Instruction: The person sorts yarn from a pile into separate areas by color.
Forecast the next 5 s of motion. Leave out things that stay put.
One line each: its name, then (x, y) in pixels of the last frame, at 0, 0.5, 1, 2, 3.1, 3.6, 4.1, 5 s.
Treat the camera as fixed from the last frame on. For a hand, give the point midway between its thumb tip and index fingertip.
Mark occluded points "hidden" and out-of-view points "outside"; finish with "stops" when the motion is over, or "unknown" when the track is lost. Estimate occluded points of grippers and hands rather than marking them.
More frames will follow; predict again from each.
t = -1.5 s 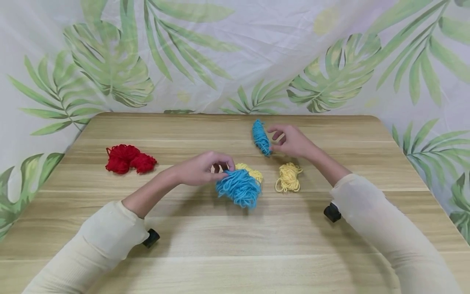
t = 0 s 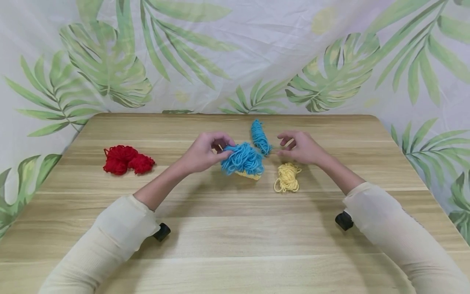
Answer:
large loose blue yarn bundle: (242, 160) (243, 154) (241, 148) (237, 138) (234, 132) (234, 131) (237, 135) (238, 137)
left hand: (225, 150) (226, 145) (224, 140) (221, 131) (219, 127) (218, 125) (223, 130) (224, 137)
right hand: (269, 146) (271, 148) (274, 149) (277, 152) (275, 158) (277, 161) (276, 162) (277, 171)

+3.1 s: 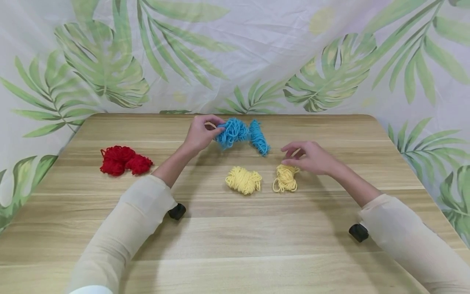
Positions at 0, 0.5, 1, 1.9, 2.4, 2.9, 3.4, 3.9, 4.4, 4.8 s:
small yellow yarn bundle: (286, 178) (286, 178) (286, 178) (286, 178) (286, 179) (286, 179) (286, 179) (288, 176) (292, 174) (297, 171)
left hand: (217, 127) (216, 125) (221, 130) (222, 138) (219, 140) (215, 142) (217, 148) (219, 150) (222, 152) (223, 155)
right hand: (273, 158) (275, 161) (274, 162) (275, 171) (275, 173) (275, 175) (277, 175) (280, 172) (284, 170) (290, 167)

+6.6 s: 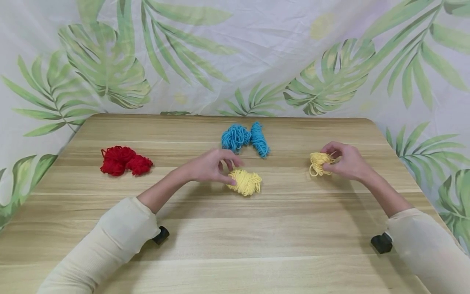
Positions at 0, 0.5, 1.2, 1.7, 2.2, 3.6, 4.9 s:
small yellow yarn bundle: (320, 163) (329, 161) (340, 159) (345, 159) stops
larger yellow yarn bundle: (245, 182) (245, 182) (246, 183) (247, 183) (248, 182) (251, 182) (270, 176)
left hand: (231, 174) (232, 178) (233, 179) (234, 178) (237, 172) (241, 176) (260, 165)
right hand: (312, 160) (321, 159) (331, 156) (336, 156) (338, 156) (336, 156) (342, 156)

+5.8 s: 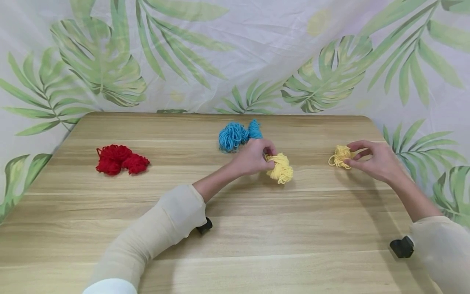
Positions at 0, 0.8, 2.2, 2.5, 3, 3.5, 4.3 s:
larger yellow yarn bundle: (281, 168) (292, 169) (307, 164) (310, 162) (319, 161) (324, 159) (328, 159)
left hand: (264, 161) (276, 162) (291, 158) (295, 155) (303, 154) (307, 153) (311, 153)

